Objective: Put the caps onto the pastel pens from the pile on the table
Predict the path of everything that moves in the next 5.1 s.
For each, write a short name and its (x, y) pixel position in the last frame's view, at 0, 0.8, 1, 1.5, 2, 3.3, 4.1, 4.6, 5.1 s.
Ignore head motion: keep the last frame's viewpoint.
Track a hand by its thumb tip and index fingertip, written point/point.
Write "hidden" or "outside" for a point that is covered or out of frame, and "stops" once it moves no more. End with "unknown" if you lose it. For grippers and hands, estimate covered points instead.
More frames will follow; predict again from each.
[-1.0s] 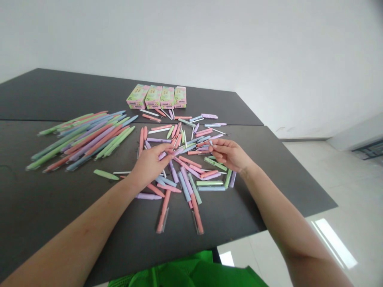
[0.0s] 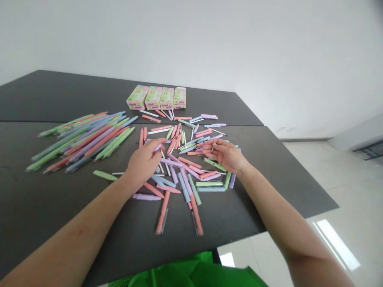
purple pen barrel: (159, 147) (161, 149) (162, 150) (165, 153) hidden hidden hidden hidden hidden
blue pen barrel: hidden hidden hidden hidden hidden (182, 154) (178, 152) (179, 156) (165, 146)
left hand: (158, 152)/(167, 141) (160, 152)/(167, 140) (160, 153)/(168, 141) (162, 152)/(169, 144) (161, 151)/(169, 144) (175, 158)/(181, 152) (175, 155)/(177, 148) (178, 158)/(179, 154) (165, 145)/(166, 145)
right hand: (210, 146)/(208, 145) (222, 136)/(220, 135) (219, 135)/(216, 135) (216, 141)/(212, 141) (216, 147)/(214, 146) (197, 153)/(190, 150) (192, 153)/(188, 155) (185, 160)/(181, 164) (219, 141)/(213, 140)

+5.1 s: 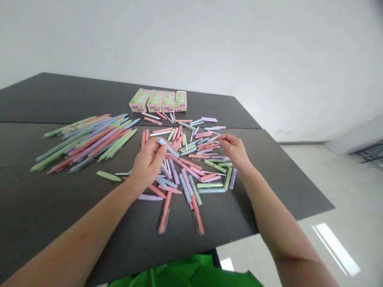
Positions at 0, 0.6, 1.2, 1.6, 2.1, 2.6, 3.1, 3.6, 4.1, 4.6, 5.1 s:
blue pen barrel: (168, 147) (165, 149) (169, 151) (176, 152) (181, 157) (177, 151) (176, 149) (176, 151) (167, 143) (165, 142) (164, 142)
white pen refill: hidden hidden (202, 145) (196, 143) (202, 146) (181, 145) (180, 143) (180, 146) (171, 136) stops
left hand: (168, 146)/(169, 146) (166, 146)/(168, 146) (170, 149)/(173, 149) (177, 156)/(181, 149) (181, 161)/(187, 155) (177, 155)/(181, 155) (176, 155)/(180, 153) (176, 155)/(180, 154) (169, 148)/(172, 148) (165, 147)/(169, 151) (165, 147)/(168, 152)
right hand: (219, 143)/(213, 142) (209, 155)/(208, 156) (205, 150)/(205, 153) (199, 150)/(198, 153) (195, 150)/(194, 150) unknown

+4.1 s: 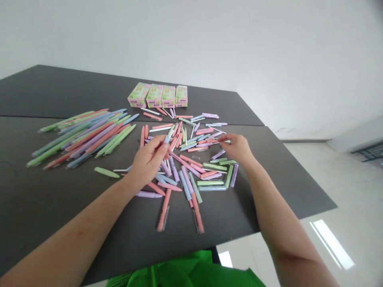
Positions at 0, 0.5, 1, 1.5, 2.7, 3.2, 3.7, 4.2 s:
blue pen barrel: (167, 140) (164, 139) (164, 138) (164, 139) (162, 137) (152, 129) (121, 121) (110, 129)
white pen refill: (171, 132) (168, 132) (169, 132) (169, 132) (166, 130) (156, 120) (126, 113) (115, 120)
left hand: (168, 145)/(172, 145) (165, 143)/(169, 147) (164, 143)/(168, 148) (165, 144)/(169, 148) (163, 142)/(167, 141) (153, 135)/(158, 137) (124, 128)/(133, 126) (113, 135)/(122, 134)
right hand: (224, 143)/(218, 142) (211, 147)/(209, 147) (209, 147)/(205, 147) (206, 148)/(203, 146) (180, 151)/(180, 153) (180, 152)/(177, 152) (182, 153)/(177, 152) (156, 158)/(149, 157)

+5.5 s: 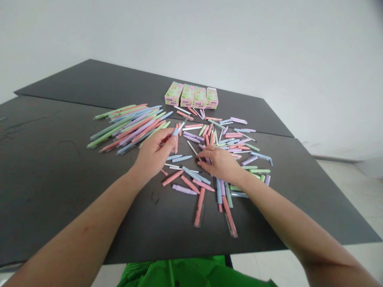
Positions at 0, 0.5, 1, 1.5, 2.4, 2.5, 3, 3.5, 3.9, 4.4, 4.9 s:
blue pen barrel: (175, 132) (177, 135) (180, 137) (179, 136) (179, 136) (180, 137) (185, 144) (195, 150) (206, 148) (208, 155) (207, 157)
white pen refill: (181, 125) (183, 129) (187, 130) (184, 129) (184, 130) (185, 130) (192, 139) (202, 147) (213, 145) (215, 153) (214, 155)
left hand: (178, 138)/(180, 141) (180, 140)/(183, 141) (182, 141)/(185, 143) (181, 141)/(184, 141) (180, 141)/(183, 142) (181, 142)/(184, 146) (186, 148)/(189, 146) (196, 155)/(199, 153) (206, 151)/(215, 144) (208, 158)/(216, 151) (209, 160)/(217, 154)
right hand: (202, 160)/(198, 158) (212, 160)/(203, 158) (208, 153)/(204, 151) (205, 142)/(199, 135) (210, 139)/(204, 138) (206, 137)/(201, 137) (201, 136)/(200, 137) (219, 143)/(215, 140) (232, 144)/(226, 142) (235, 148)/(228, 147) (224, 155)/(219, 153)

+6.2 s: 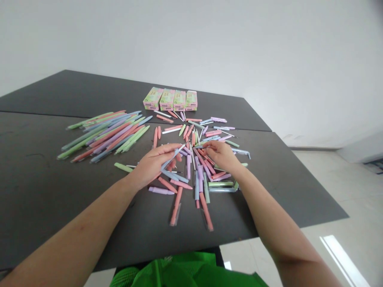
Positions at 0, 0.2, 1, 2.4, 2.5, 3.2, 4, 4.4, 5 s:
blue pen barrel: (170, 159) (169, 159) (175, 153) (179, 157) (179, 157) (180, 158) stops
white pen refill: (180, 148) (180, 147) (181, 148) (186, 153) (186, 153) (187, 155) (187, 156) (188, 157) hidden
blue pen cap section: hidden hidden hidden (210, 142) (210, 142) (207, 145) (206, 147) (204, 150) (198, 153)
left hand: (178, 154)/(183, 149) (178, 153)/(182, 148) (180, 153)/(183, 149) (180, 159)/(187, 153) (180, 159)/(187, 153) (180, 160)/(187, 154) (180, 160)/(187, 155) stops
right hand: (208, 151)/(203, 149) (208, 152)/(205, 152) (204, 146)/(202, 145) (211, 143)/(209, 141) (211, 143)/(209, 141) (207, 148)/(206, 145) (206, 149)/(205, 147) (203, 151)/(203, 149) (197, 157)/(196, 155)

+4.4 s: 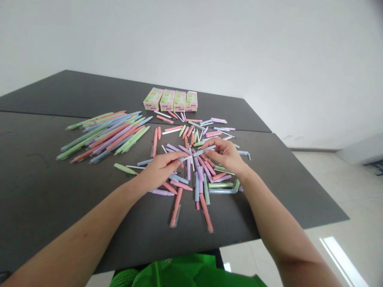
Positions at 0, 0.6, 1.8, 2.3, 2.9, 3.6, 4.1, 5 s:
blue pen cap section: (204, 151) (199, 154) (195, 156) (192, 157) (190, 158) (191, 159) (194, 153) hidden
left hand: (181, 162)/(189, 157) (182, 163)/(189, 157) (178, 162)/(186, 155) (178, 161)/(185, 156) (177, 161)/(184, 156) (177, 161)/(184, 158) (177, 158)/(185, 152) (136, 141)/(140, 131)
right hand: (204, 152)/(203, 150) (197, 158)/(197, 156) (200, 159)/(199, 154) (197, 158)/(197, 160) (196, 158)/(197, 163) (194, 157)/(202, 167) (198, 147)/(200, 161) (212, 138)/(209, 147)

